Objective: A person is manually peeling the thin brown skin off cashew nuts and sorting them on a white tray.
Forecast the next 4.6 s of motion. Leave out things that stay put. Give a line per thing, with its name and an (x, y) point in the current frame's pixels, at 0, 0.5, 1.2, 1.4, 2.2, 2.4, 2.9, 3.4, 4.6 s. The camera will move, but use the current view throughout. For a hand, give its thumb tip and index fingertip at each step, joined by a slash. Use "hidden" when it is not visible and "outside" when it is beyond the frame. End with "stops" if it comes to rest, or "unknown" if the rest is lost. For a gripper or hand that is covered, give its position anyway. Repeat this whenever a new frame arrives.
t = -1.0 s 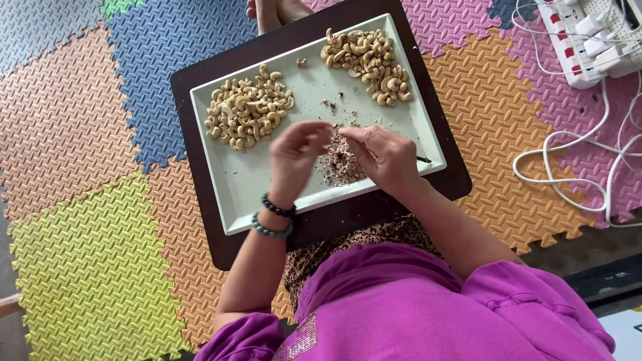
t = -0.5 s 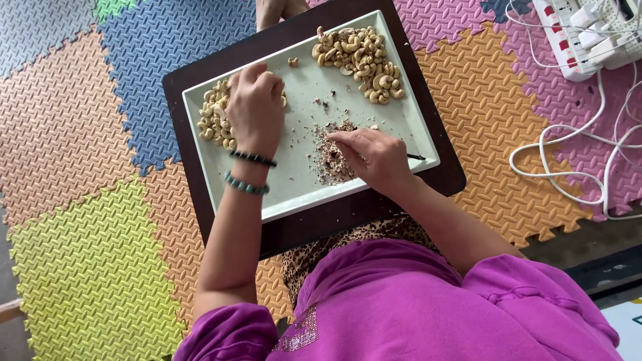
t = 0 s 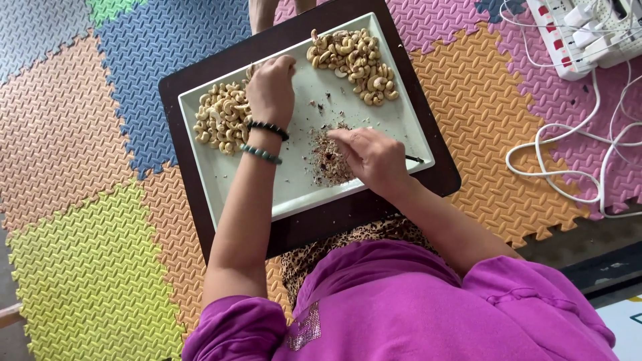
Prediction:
small black-handled knife: (412, 158) (413, 156) (361, 136) (360, 134) (360, 126) (359, 127) (357, 130) stops
cashew piece with brown skin: (307, 96) (326, 123) (330, 135) (326, 134) (331, 133) (330, 135) (327, 131) (328, 133) (329, 127)
left hand: (290, 65)/(295, 62) (320, 131)/(321, 117) (329, 141)/(327, 134) (316, 134)/(316, 126) (329, 137)/(328, 128) (329, 139)/(329, 131) (327, 137)/(324, 129) (325, 138)/(323, 133) (330, 140)/(326, 125)
right hand: (337, 141)/(331, 133) (342, 135)/(336, 123) (335, 136)/(335, 133) (337, 138)/(336, 132) (331, 135)/(330, 110) (333, 136)/(332, 111) (327, 139)/(332, 131) (331, 138)/(334, 133) (327, 133)/(331, 128)

